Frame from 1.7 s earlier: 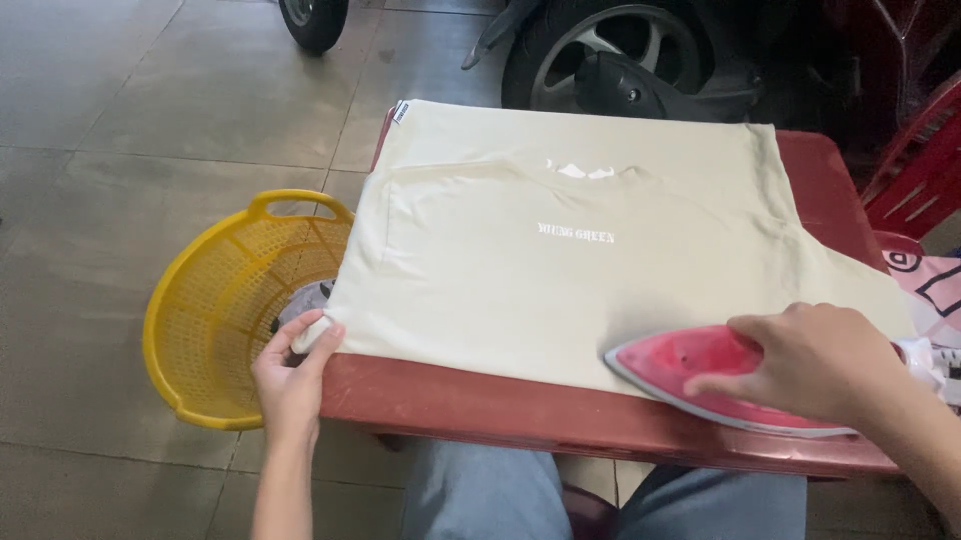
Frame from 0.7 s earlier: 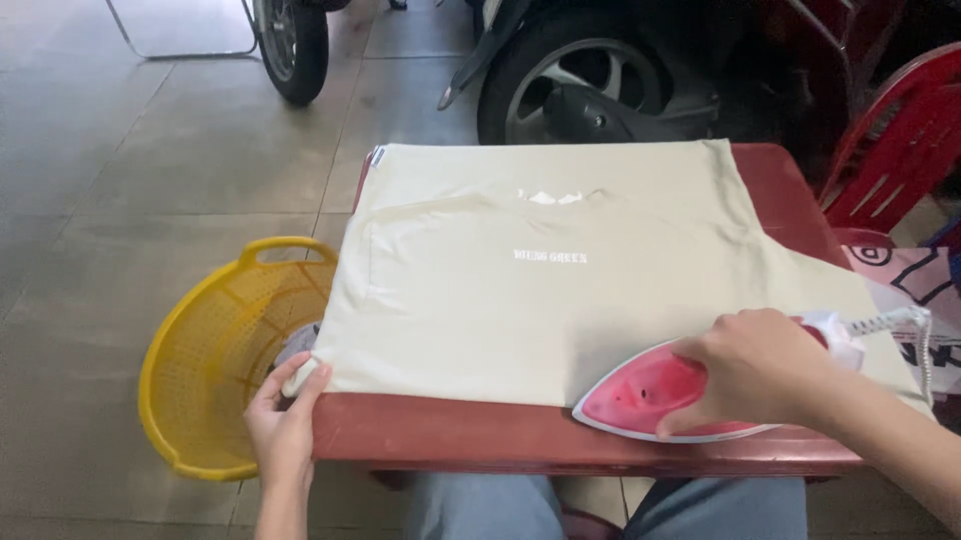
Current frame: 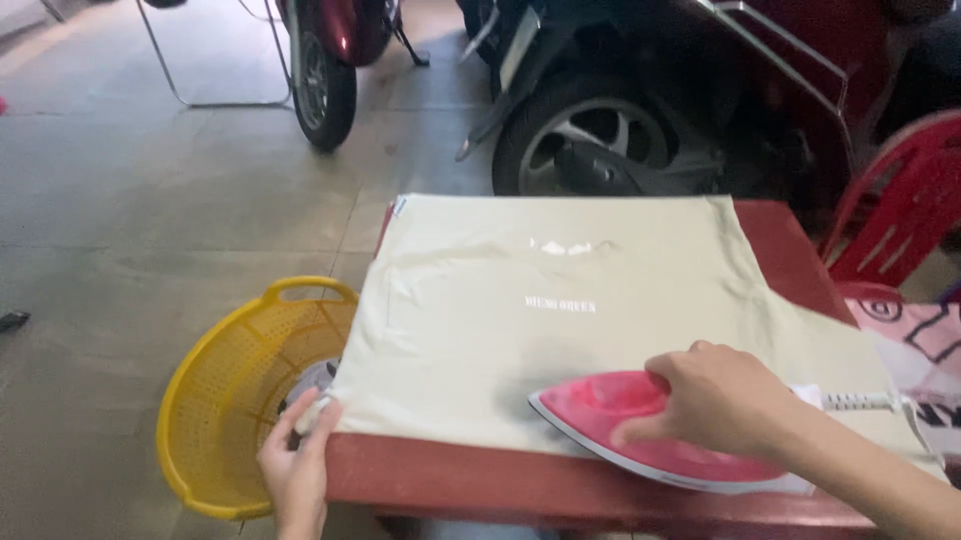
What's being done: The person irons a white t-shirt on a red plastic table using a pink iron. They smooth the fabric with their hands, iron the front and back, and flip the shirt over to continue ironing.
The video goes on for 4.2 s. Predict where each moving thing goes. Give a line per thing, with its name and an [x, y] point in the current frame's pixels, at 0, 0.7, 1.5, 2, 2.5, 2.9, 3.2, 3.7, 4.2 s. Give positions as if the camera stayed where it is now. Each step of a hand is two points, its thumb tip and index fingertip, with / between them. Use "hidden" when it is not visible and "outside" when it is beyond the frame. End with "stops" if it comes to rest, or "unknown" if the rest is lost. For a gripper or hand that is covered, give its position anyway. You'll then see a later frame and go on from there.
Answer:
pink iron: [671, 429] [584, 399] [545, 397] [516, 387] [478, 397] [458, 397] [453, 401] [716, 424] [769, 406]
left hand: [335, 402]/[317, 389] [316, 405]/[312, 397] [316, 406]/[313, 395] [316, 408]/[311, 395] [309, 413]/[303, 398] [308, 413]/[301, 399] [308, 412]/[303, 401] [272, 406]/[259, 402] [540, 311]/[532, 275]
right hand: [613, 435]/[681, 409] [534, 421]/[583, 386] [480, 410]/[538, 379] [456, 408]/[513, 380] [416, 438]/[470, 383] [392, 442]/[448, 379] [392, 457]/[440, 385] [677, 391]/[678, 328] [749, 332]/[727, 327]

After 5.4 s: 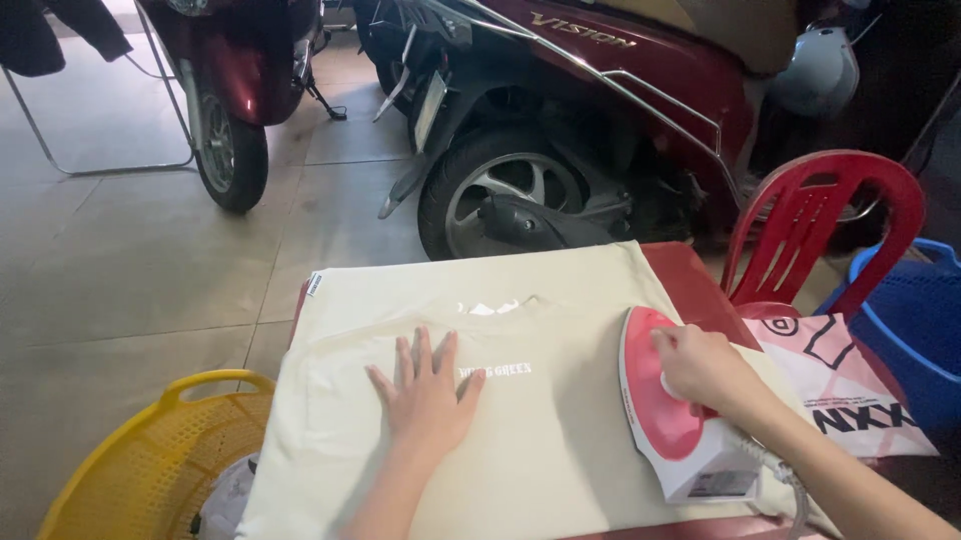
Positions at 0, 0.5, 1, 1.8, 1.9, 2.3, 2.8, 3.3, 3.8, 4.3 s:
pink iron: [680, 405] [651, 446] [643, 441] [617, 386] [613, 372] [611, 390] [600, 395] [590, 388] [584, 356] [565, 349]
left hand: [479, 371]/[450, 334] [466, 371]/[445, 333] [458, 366]/[445, 330] [450, 367]/[442, 331] [449, 367]/[441, 330] [448, 365]/[439, 337] [441, 364]/[432, 334] [439, 362]/[431, 332] [440, 364]/[431, 333] [430, 359]/[427, 334]
right hand: [666, 338]/[666, 370] [616, 410]/[614, 358] [606, 459]/[601, 405] [568, 365]/[611, 355] [570, 341]/[616, 333] [582, 394]/[589, 345] [580, 424]/[578, 361] [569, 420]/[580, 363] [535, 369]/[571, 327] [516, 349]/[565, 313]

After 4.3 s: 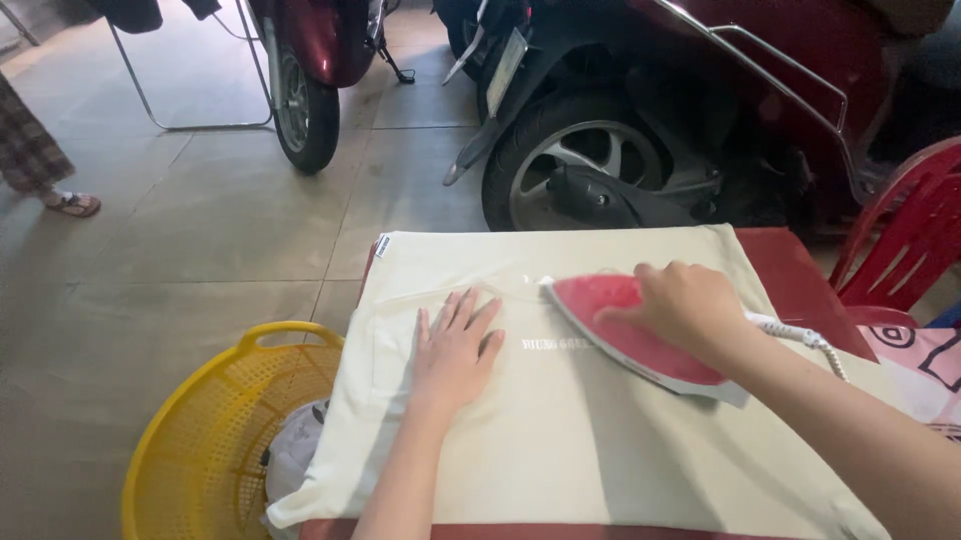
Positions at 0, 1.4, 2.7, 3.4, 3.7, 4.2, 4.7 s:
pink iron: [649, 334] [635, 333] [684, 339] [595, 377] [579, 390] [553, 392] [530, 409]
left hand: [502, 330]/[499, 304] [404, 307]/[392, 289] [402, 304]/[394, 288] [402, 300]/[394, 287] [401, 300]/[393, 286] [400, 303]/[392, 288] [391, 307]/[395, 287]
right hand: [594, 329]/[651, 295] [589, 344]/[632, 305] [661, 357]/[696, 312] [550, 389]/[586, 342] [555, 423]/[569, 359] [514, 419]/[554, 367] [482, 431]/[528, 378]

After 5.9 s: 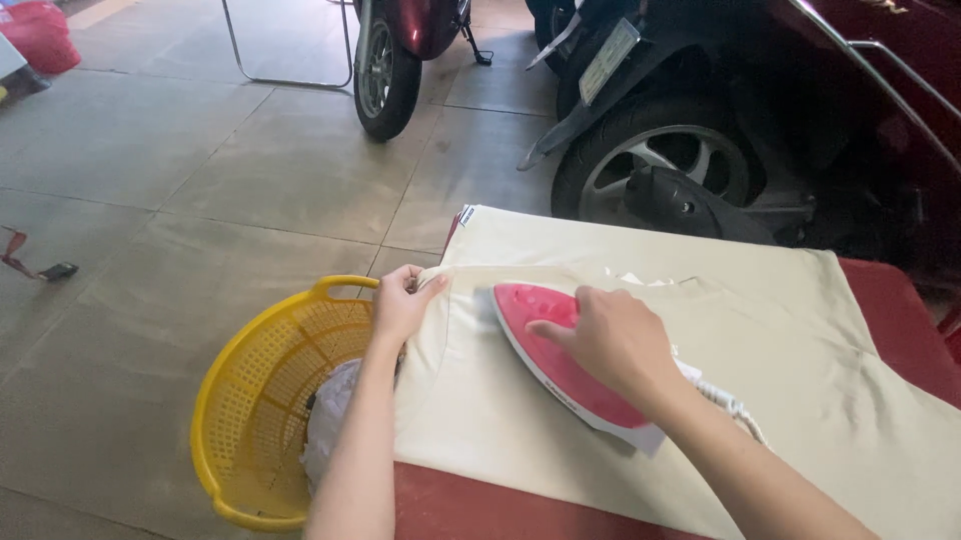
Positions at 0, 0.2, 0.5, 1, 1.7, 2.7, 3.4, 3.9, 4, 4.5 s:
pink iron: [583, 360] [555, 376] [561, 372] [556, 400] [566, 330] [549, 322] [600, 354] [607, 348] [585, 376] [612, 331]
left hand: [446, 282]/[431, 286] [445, 281]/[431, 282] [442, 279]/[430, 279] [441, 277]/[432, 276] [445, 273]/[435, 273] [435, 270]/[431, 278] stops
right hand: [528, 337]/[578, 328] [508, 376]/[547, 339] [518, 372]/[551, 337] [516, 415]/[543, 367] [521, 328]/[558, 298] [499, 321]/[542, 290] [547, 339]/[594, 316] [556, 357]/[598, 319] [539, 376]/[585, 342] [556, 305]/[610, 294]

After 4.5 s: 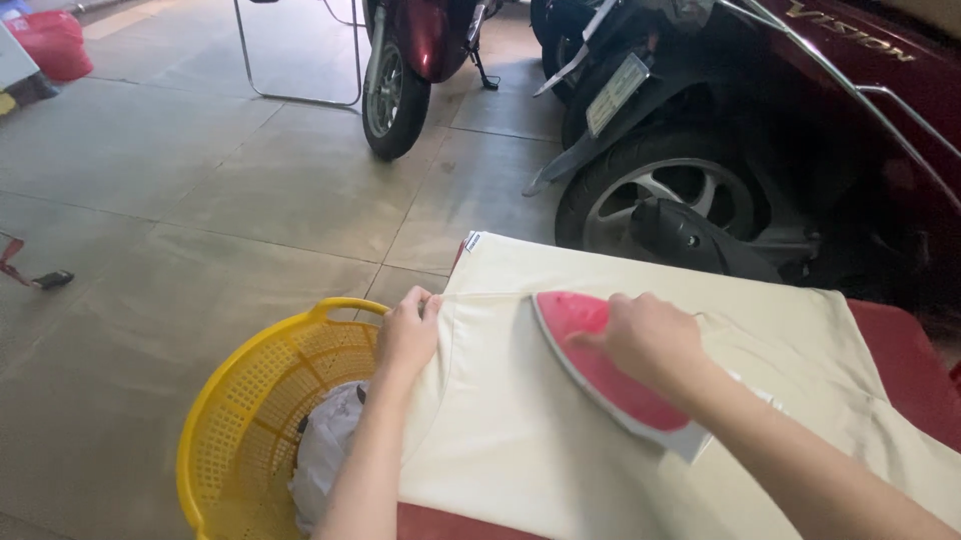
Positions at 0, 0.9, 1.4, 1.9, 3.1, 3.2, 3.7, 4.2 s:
pink iron: [623, 369] [567, 384] [580, 448] [564, 484] [698, 428] [693, 453] [711, 505] outside
right hand: [565, 339]/[621, 330] [523, 395]/[563, 356] [543, 470]/[587, 421] [532, 527]/[575, 457] [648, 436]/[685, 404] [658, 472]/[685, 430] [677, 537]/[709, 482] outside/[742, 523]

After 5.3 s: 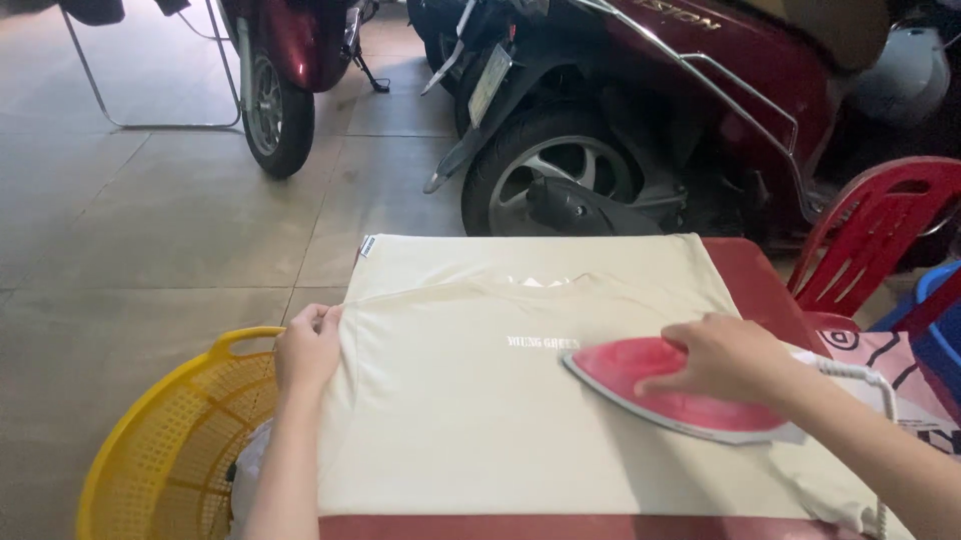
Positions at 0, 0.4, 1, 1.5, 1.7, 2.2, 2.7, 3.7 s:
pink iron: [683, 388] [714, 476] [741, 426] [796, 461] [796, 379] [846, 343] outside [886, 216]
left hand: [336, 308]/[337, 314] [336, 308]/[339, 323] [334, 309]/[337, 321] [336, 308]/[337, 321] [335, 307]/[336, 322] [334, 307]/[337, 322] [366, 306]/[360, 312] [391, 311]/[375, 317]
right hand: [633, 394]/[681, 368] [663, 502]/[711, 454] [666, 436]/[719, 415] [687, 451]/[740, 420] [680, 373]/[724, 352] [737, 304]/[796, 330] outside [805, 250]/[804, 253]

